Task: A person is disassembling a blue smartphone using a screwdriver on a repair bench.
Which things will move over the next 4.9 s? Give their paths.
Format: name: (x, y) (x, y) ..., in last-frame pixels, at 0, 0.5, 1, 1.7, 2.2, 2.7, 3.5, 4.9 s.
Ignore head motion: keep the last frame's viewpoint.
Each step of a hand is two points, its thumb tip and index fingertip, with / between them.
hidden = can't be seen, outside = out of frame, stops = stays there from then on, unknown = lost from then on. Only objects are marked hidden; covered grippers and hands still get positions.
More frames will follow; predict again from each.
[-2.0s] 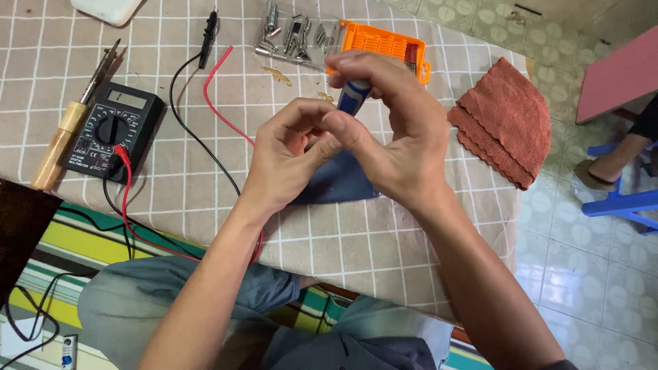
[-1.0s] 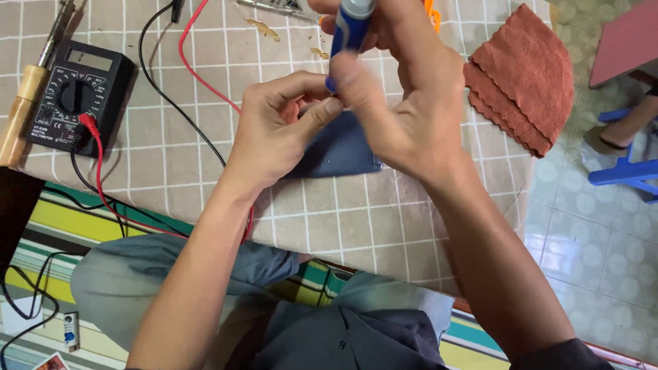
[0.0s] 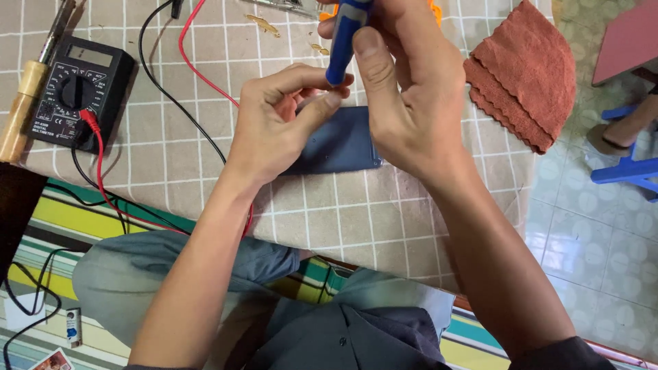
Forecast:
blue-handled screwdriver: (341, 57) (337, 60) (340, 53) (362, 73) (355, 62) (383, 30) (355, 47) (355, 65)
left hand: (341, 97)/(349, 83) (351, 103)/(333, 100) (349, 104)/(319, 109) (349, 102)/(340, 114) (298, 96)/(285, 16) (317, 156)/(304, 113) (318, 145)/(312, 113) (343, 107)/(332, 111)
right hand: (364, 34)/(348, 3) (327, 45)/(326, 19) (320, 69)/outside (309, 80)/(340, 4) (340, 72)/outside (378, 31)/outside (350, 66)/outside (314, 73)/outside

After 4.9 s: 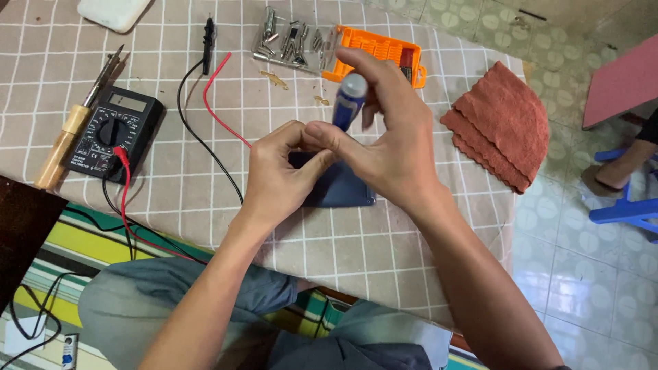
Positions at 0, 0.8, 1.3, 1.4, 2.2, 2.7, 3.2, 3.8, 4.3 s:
blue-handled screwdriver: (343, 117) (393, 80) (398, 77) (400, 76) (423, 76) (498, 52) (493, 51) (491, 54) (490, 56)
left hand: (336, 148)/(327, 152) (324, 154)/(332, 145) (282, 170)/(322, 157) (294, 160)/(318, 159) (297, 154)/(311, 161) (372, 88)/(377, 74) (373, 73)/(381, 64) stops
right hand: (311, 123)/(339, 64) (392, 78)/(412, 27) (398, 76)/(417, 29) (400, 76)/(420, 28) (427, 65)/(440, 30) (514, 41)/(537, 19) (508, 40)/(533, 17) (504, 43)/(533, 21) (503, 44)/(532, 21)

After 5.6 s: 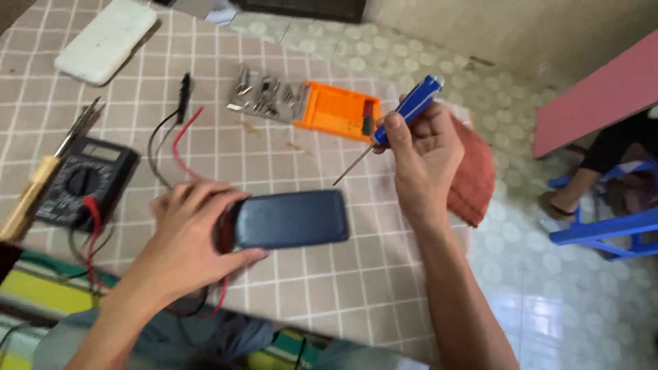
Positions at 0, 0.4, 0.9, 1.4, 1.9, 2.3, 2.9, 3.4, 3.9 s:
blue-handled screwdriver: (394, 123) (341, 150) (308, 160) (304, 152) (306, 144) (309, 143) (288, 173) (298, 164) (286, 174)
dark blue smartphone: (290, 219) (331, 211) (321, 212) (326, 213) (326, 214) (329, 215) (336, 211) stops
left hand: (261, 261)/(247, 200) (308, 254)/(289, 191) (301, 246)/(286, 195) (303, 246)/(286, 195) (301, 246)/(287, 195) (302, 245)/(289, 196) (303, 246)/(287, 196) (304, 243)/(292, 189) (297, 215)/(292, 205)
right hand: (395, 115)/(401, 108) (337, 148)/(348, 127) (297, 170)/(311, 142) (293, 162)/(305, 149) (296, 156)/(304, 136) (301, 152)/(306, 133) (283, 186)/(277, 146) (280, 171)/(295, 141) (268, 186)/(288, 154)

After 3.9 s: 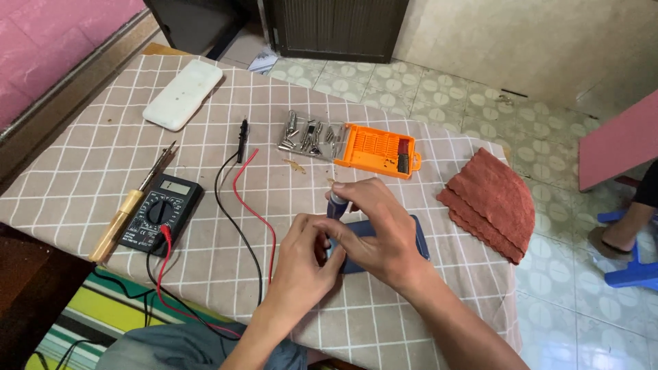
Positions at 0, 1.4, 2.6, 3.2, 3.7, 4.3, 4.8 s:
left hand: (339, 244)/(334, 235) (329, 233)/(334, 232) (334, 228)/(332, 232) (348, 271)/(329, 222) (351, 269)/(321, 205) (347, 271)/(331, 240) (349, 268)/(328, 237)
right hand: (319, 219)/(338, 192) (324, 208)/(348, 170) (323, 216)/(334, 184) (325, 222)/(341, 188) (318, 222)/(337, 197) (317, 226)/(334, 190) (346, 207)/(335, 171)

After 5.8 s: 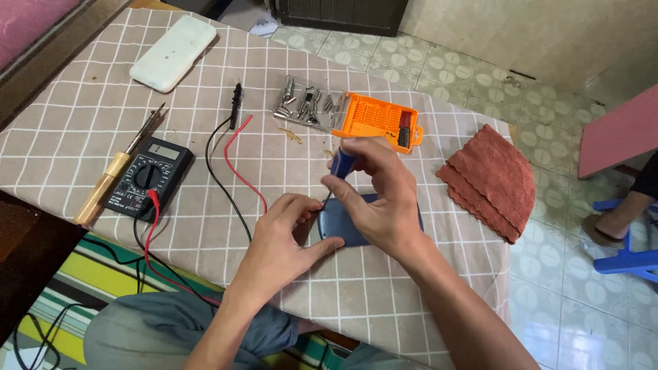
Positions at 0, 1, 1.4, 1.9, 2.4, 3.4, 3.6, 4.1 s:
blue-handled screwdriver: (338, 172) (371, 159) (387, 150) (470, 129) (461, 126) (479, 128) (429, 131) (357, 164)
left hand: (341, 241)/(320, 208) (339, 241)/(325, 208) (312, 222)/(322, 214) (308, 218)/(309, 215) (315, 218)/(312, 212) (361, 141)/(368, 138) (339, 248)/(336, 192) (334, 243)/(320, 181)
right hand: (332, 177)/(348, 137) (369, 161)/(384, 125) (400, 135)/(415, 111) (495, 115)/(510, 112) (481, 112)/(497, 108) (499, 114)/(509, 109) (449, 120)/(464, 90) (355, 167)/(369, 121)

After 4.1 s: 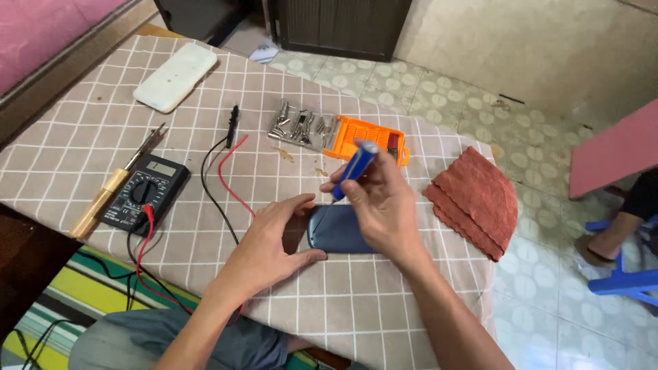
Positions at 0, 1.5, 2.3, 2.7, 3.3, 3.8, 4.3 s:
blue-handled screwdriver: (345, 181) (305, 208) (314, 207) (310, 206) (312, 208) (314, 207) (317, 201)
left hand: (324, 258)/(312, 197) (318, 258)/(315, 216) (315, 217)/(304, 209) (317, 216)/(320, 209) (318, 215)/(316, 199) (315, 217)/(321, 196) (318, 213)/(318, 202)
right hand: (344, 183)/(357, 141) (303, 217)/(299, 184) (294, 221)/(305, 179) (309, 206)/(308, 174) (308, 211)/(305, 180) (313, 210)/(302, 178) (318, 202)/(303, 170)

